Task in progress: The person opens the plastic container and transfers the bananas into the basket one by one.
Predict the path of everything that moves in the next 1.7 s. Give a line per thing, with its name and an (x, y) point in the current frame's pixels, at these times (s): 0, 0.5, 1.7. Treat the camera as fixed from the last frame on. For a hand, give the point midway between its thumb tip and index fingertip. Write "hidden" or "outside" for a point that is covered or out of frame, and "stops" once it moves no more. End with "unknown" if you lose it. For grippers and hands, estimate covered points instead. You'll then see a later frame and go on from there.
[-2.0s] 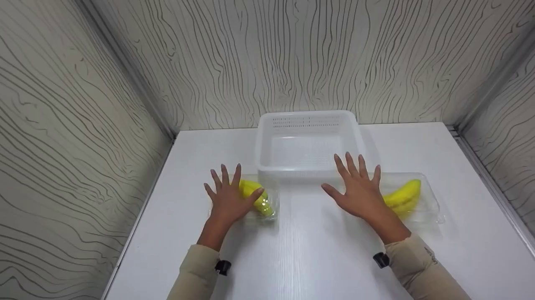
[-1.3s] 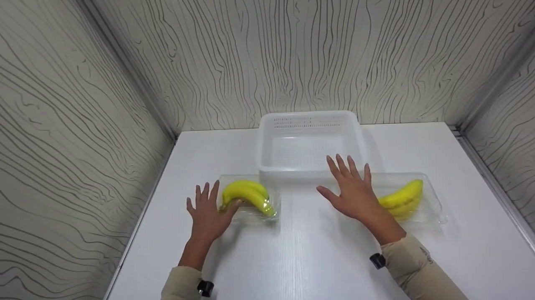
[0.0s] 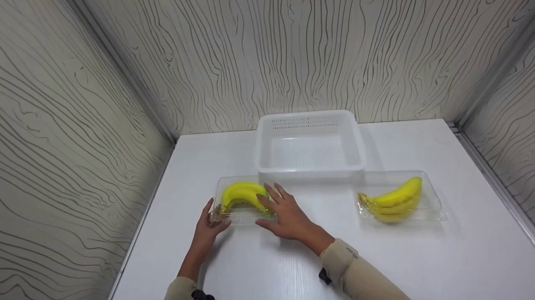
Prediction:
clear plastic clamshell container: (246, 202) (247, 201) (266, 194)
yellow banana bunch: (246, 193) (246, 191) (265, 185)
left hand: (228, 216) (228, 213) (249, 206)
right hand: (263, 215) (261, 209) (283, 202)

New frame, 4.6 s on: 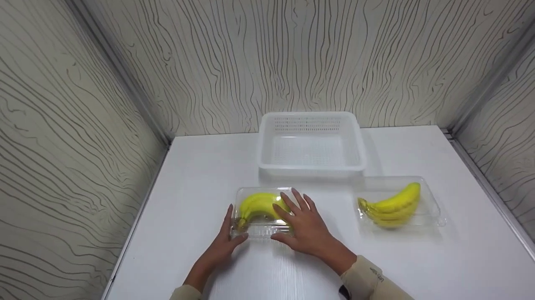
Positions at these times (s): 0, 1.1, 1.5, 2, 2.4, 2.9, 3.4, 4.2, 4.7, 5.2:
right hand: (278, 228) (264, 222) stops

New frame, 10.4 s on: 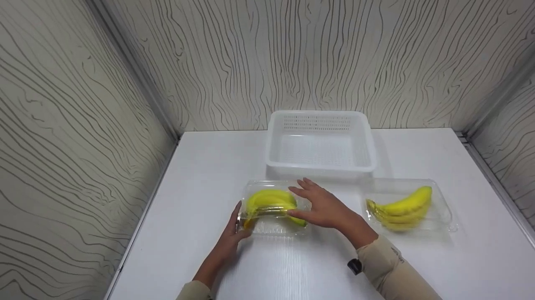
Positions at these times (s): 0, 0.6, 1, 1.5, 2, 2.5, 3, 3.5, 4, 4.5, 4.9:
right hand: (294, 207) (300, 197) (304, 183) (310, 168) (313, 170) (315, 173) (312, 182) (288, 203) (279, 212) stops

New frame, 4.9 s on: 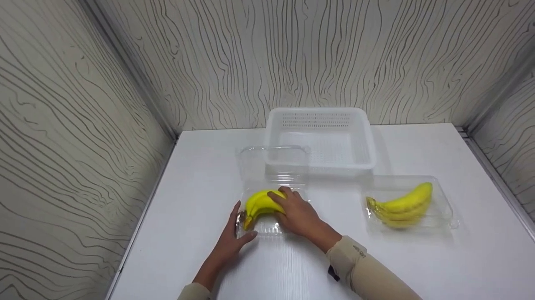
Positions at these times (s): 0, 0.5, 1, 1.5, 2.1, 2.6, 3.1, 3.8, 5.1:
yellow banana bunch: (269, 201) (270, 202) (269, 202) (264, 203) (265, 202) (264, 198) (276, 193) (304, 176) (345, 125)
right hand: (278, 210) (279, 210) (278, 211) (275, 211) (275, 210) (275, 207) (288, 202) (318, 187) (359, 136)

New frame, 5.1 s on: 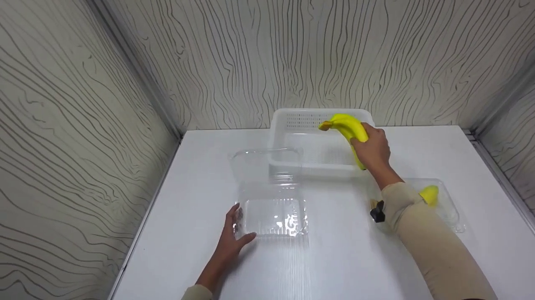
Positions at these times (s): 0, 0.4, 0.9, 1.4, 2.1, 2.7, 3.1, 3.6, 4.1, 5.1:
yellow banana bunch: (349, 126) (346, 124) (341, 136) (339, 138) (344, 137) stops
right hand: (363, 138) (358, 136) (351, 145) (351, 147) (352, 149) (352, 148) (355, 142) (363, 156) (342, 175) (302, 170)

